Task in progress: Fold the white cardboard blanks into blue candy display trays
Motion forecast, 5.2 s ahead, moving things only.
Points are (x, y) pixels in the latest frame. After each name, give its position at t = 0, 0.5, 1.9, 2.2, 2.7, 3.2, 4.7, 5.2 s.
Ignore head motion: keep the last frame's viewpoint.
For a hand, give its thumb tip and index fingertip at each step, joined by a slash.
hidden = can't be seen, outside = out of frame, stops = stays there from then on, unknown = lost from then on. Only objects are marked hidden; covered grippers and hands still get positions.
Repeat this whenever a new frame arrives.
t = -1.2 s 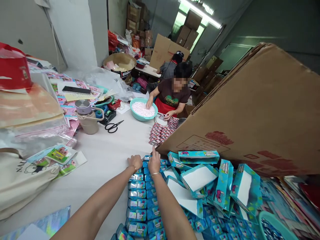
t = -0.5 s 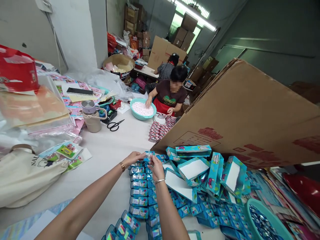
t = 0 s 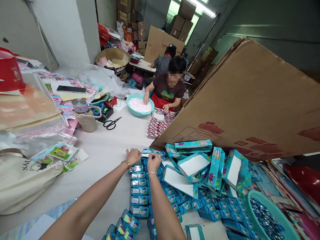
blue cardboard display tray: (193, 145) (193, 145) (191, 145) (198, 149) outside outside outside outside
blue cardboard display tray: (179, 181) (179, 181) (186, 186) (188, 189) outside hidden outside outside
white and holographic sheets: (42, 225) (42, 225) (42, 225) (42, 225) (42, 225) (42, 225) (253, 220) (255, 238)
left hand: (141, 154)/(141, 158) (141, 157)/(140, 159) (174, 183)/(171, 167) (174, 190)/(178, 178) outside outside unknown
right hand: (151, 154)/(150, 156) (151, 156)/(149, 157) (203, 145)/(198, 144) (221, 154)/(216, 151) outside outside outside unknown

